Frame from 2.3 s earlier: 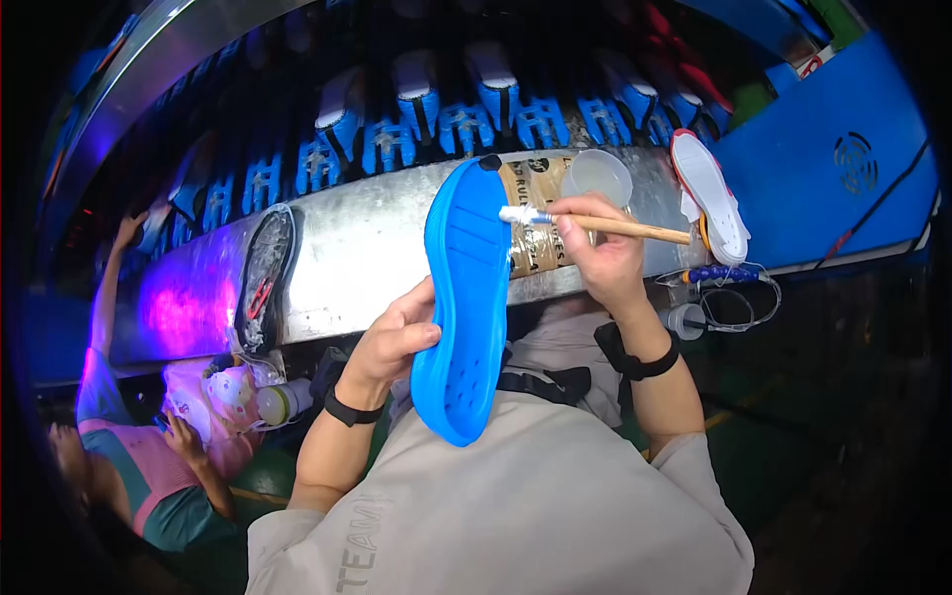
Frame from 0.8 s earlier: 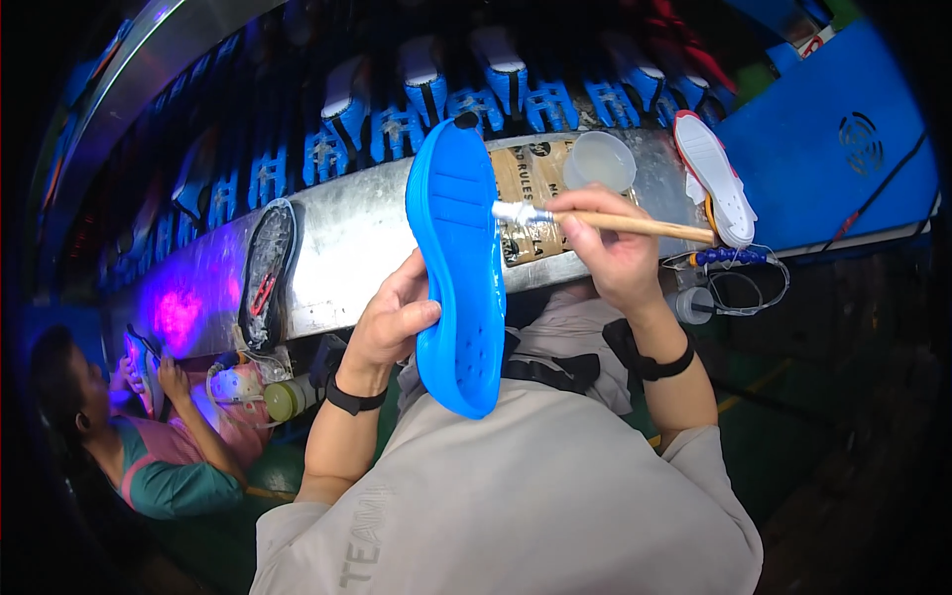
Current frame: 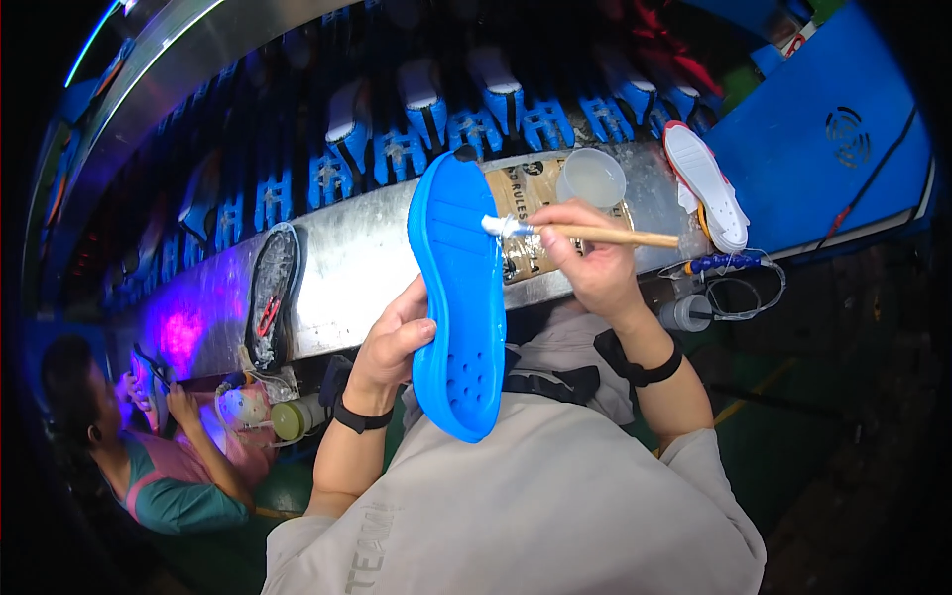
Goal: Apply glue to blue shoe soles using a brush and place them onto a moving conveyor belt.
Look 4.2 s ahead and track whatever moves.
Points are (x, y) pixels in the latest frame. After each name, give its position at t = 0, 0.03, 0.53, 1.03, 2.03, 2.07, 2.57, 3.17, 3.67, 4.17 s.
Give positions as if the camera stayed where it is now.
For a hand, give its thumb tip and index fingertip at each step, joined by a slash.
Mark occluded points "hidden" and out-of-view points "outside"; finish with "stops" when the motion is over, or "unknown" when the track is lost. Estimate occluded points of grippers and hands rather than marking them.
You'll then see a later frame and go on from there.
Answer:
wooden-handled glue brush: (580, 232) (581, 235) (656, 241) (645, 245) (733, 205) (753, 192) outside outside outside hidden
blue shoe sole: (458, 295) (457, 293) (412, 285) outside outside outside outside outside outside hidden
left hand: (431, 326)/(456, 265) (430, 325)/(454, 265) (363, 298)/(434, 287) (807, 27)/(768, 30) outside/(204, 9) outside/(205, 6) outside/(210, 6) (206, 1)/(198, 5) (200, 9)/(193, 12) outside/(221, 6)
right hand: (545, 233)/(536, 224) (545, 239)/(535, 230) (637, 225)/(642, 203) (632, 230)/(638, 211) (719, 191)/(720, 175) (739, 166)/(741, 152) outside outside outside outside

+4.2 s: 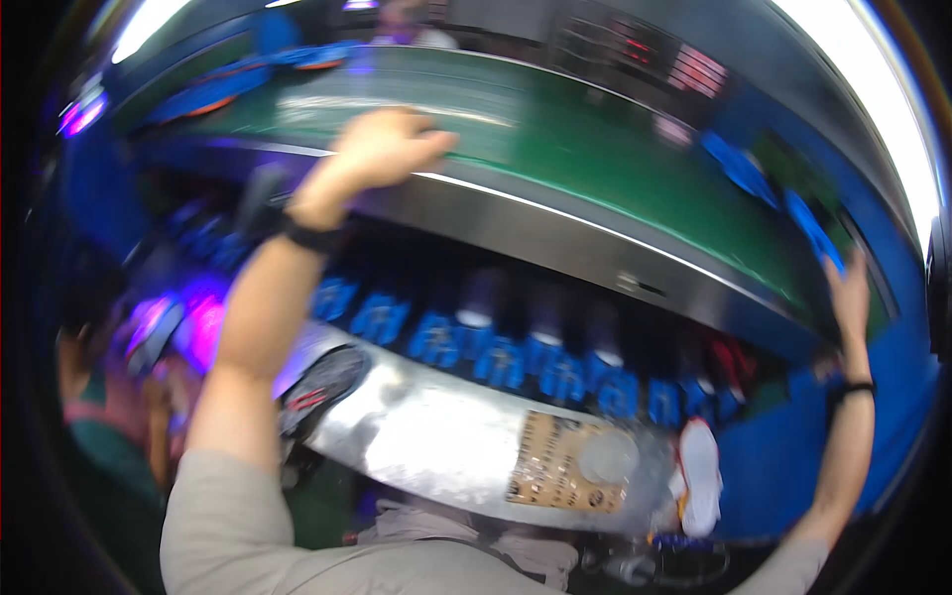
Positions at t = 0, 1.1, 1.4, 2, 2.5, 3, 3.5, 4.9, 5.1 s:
wooden-handled glue brush: hidden hidden hidden hidden (639, 501) (646, 521) (650, 519) (580, 502) (576, 495)
blue shoe sole: hidden (311, 57) (325, 58) (337, 63) (416, 114) (457, 264) (439, 443) (477, 460) (482, 468)
left hand: (446, 140)/(425, 138) (277, 81)/(272, 81) (292, 79)/(290, 80) (375, 82)/(384, 75) (426, 126)/(386, 117) (440, 327)/(449, 290) (395, 443)/(450, 457) (448, 516)/(473, 450) (454, 527)/(482, 457)
right hand: (834, 260)/(853, 248) (642, 516)/(663, 502) (635, 518)/(652, 512) (622, 506)/(643, 506) (631, 500)/(646, 491) (650, 514)/(656, 498) (646, 507)/(640, 498) (559, 490)/(562, 479) (550, 484)/(553, 473)

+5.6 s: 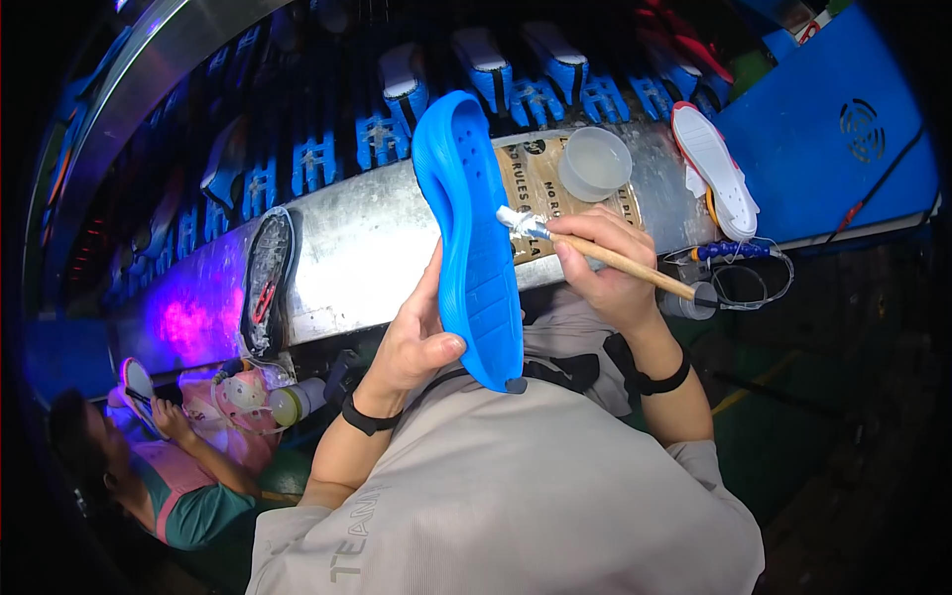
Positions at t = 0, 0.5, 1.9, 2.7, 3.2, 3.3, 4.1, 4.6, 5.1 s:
wooden-handled glue brush: (595, 253) (594, 298) (623, 317) (672, 219) (661, 218) (668, 223) (687, 219) (678, 212) (676, 208)
blue shoe sole: (472, 241) (447, 231) (420, 224) (458, 228) outside stops
blue shoe sole: hidden hidden hidden hidden hidden hidden (65, 144) hidden (135, 18)
left hand: (466, 342)/(469, 230) (439, 326)/(445, 227) (387, 315)/(454, 230) (365, 241)/(520, 235) unknown
right hand: (562, 244)/(557, 227) (553, 294)/(550, 283) (590, 318)/(581, 306) (664, 209)/(662, 193) (651, 209)/(649, 195) (654, 211)/(653, 196) (674, 203)/(674, 195) (665, 200)/(665, 192) (663, 195)/(660, 185)

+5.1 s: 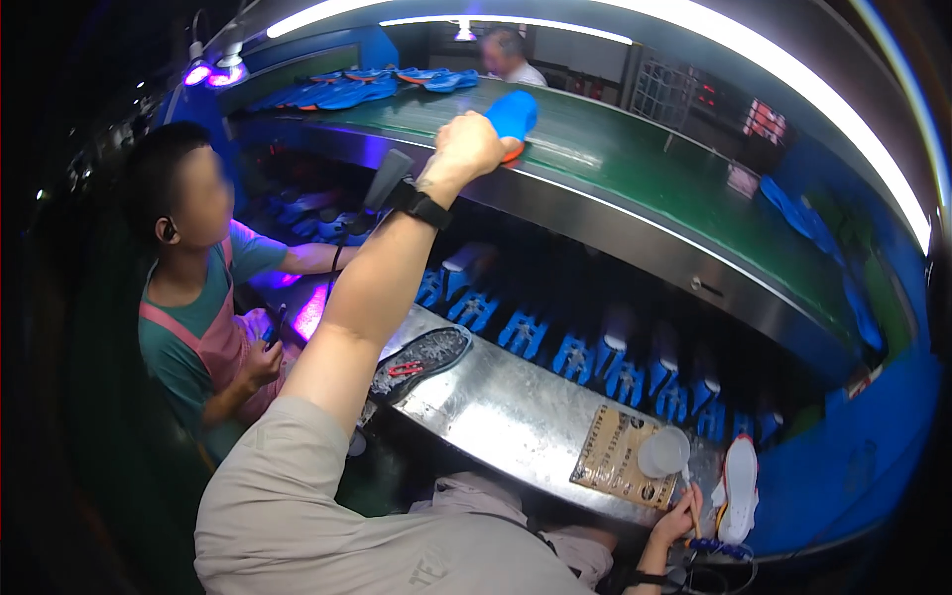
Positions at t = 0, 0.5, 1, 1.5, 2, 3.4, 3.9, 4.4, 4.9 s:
wooden-handled glue brush: (693, 506) (705, 496) (693, 456) (653, 485) (633, 479) (615, 518) (620, 520) (699, 534) (681, 527)
blue shoe sole: (510, 120) (466, 160) (495, 433) (527, 444) (532, 454) (517, 411) (519, 396) (689, 318) (758, 189)
left hand: (515, 146)/(472, 133) (508, 212)/(507, 199) (493, 427)/(523, 442) (526, 485)/(551, 439) (534, 502)/(557, 442) (536, 492)/(560, 419) (530, 485)/(557, 416) (714, 307)/(739, 324) (612, 163)/(613, 154)
right hand: (689, 493)/(692, 486) (700, 484)/(700, 479) (678, 453)/(679, 455) (642, 474)/(643, 465) (616, 467)/(617, 456) (596, 506)/(598, 497) (601, 510)/(601, 502) (696, 535)/(696, 521) (681, 524)/(679, 514)

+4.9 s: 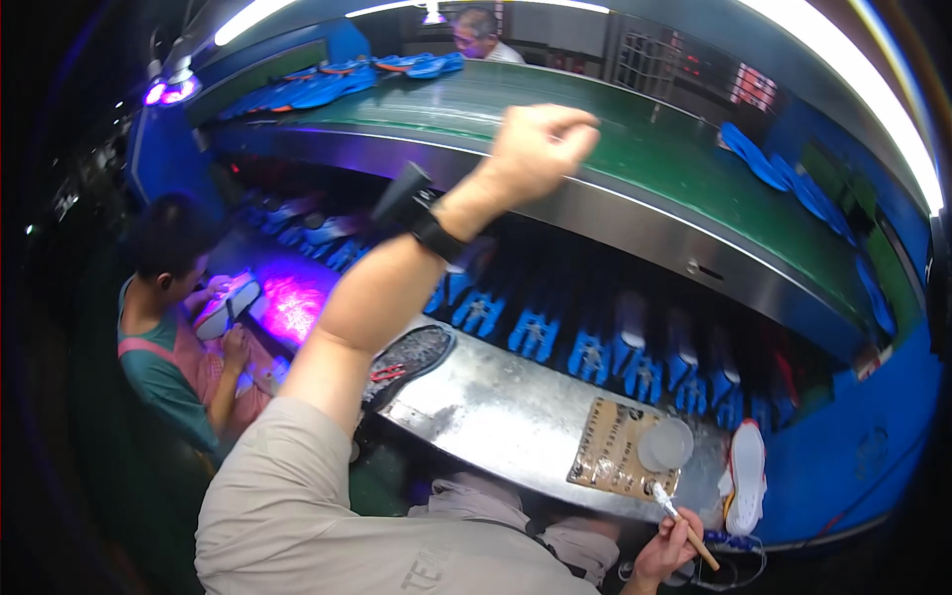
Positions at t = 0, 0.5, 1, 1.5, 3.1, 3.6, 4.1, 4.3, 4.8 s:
wooden-handled glue brush: (686, 527) (656, 504) (642, 500) (710, 460) (650, 479) (627, 504) (610, 523) (601, 532) (614, 514)
blue shoe sole: hidden (320, 101) (343, 90) (411, 223) (519, 481) (524, 473) (524, 455) stops
left hand: (586, 135)/(588, 125) (326, 137)/(325, 128) (316, 98)/(300, 102) (343, 139)/(341, 116) (512, 482)/(540, 466) (512, 489)/(545, 457) (515, 476)/(546, 441) (515, 471)/(545, 436) (513, 490)/(546, 442)
right hand: (685, 523)/(683, 513) (643, 502)/(645, 495) (628, 490)/(628, 481) (695, 452)/(696, 450) (628, 473)/(630, 465) (604, 498)/(604, 491) (583, 514)/(585, 508) (576, 525)/(576, 515) (595, 500)/(597, 490)

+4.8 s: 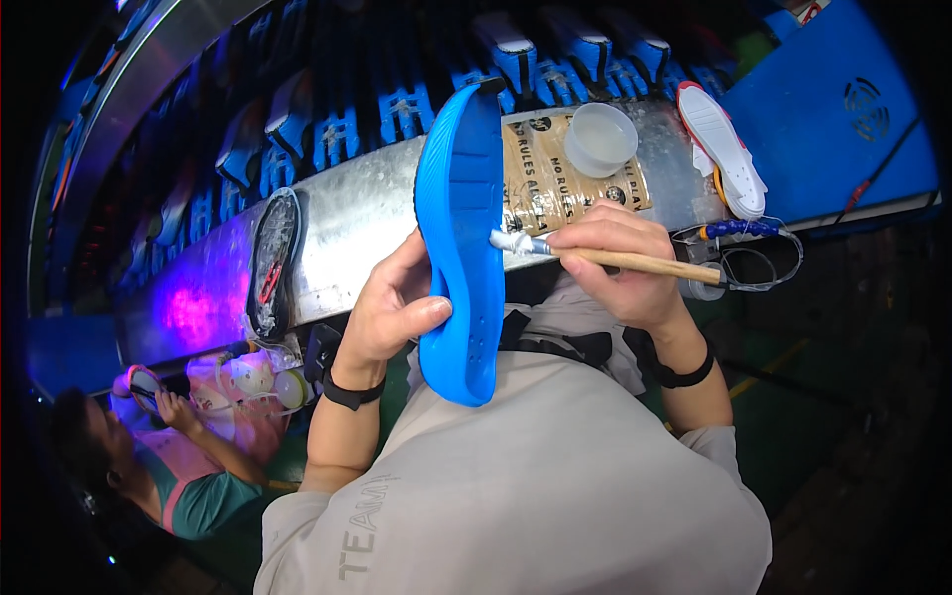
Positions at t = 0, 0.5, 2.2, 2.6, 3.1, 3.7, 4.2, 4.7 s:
wooden-handled glue brush: (605, 257) (613, 284) (575, 256) (594, 247) (700, 162) (680, 152) (619, 212) (618, 201)
blue shoe sole: (461, 244) (463, 243) outside outside hidden hidden hidden hidden
blue shoe sole: hidden hidden outside outside outside (506, 272) (492, 259) (485, 266)
left hand: (453, 308)/(459, 216) (454, 287)/(462, 209) (176, 9)/(163, 4) unknown
right hand: (568, 252)/(561, 238) (575, 291)/(565, 278) (546, 258)/(545, 244) (569, 247)/(563, 235) (672, 152)/(671, 148) (657, 144)/(654, 139) (594, 214)/(585, 201) (590, 204)/(584, 192)

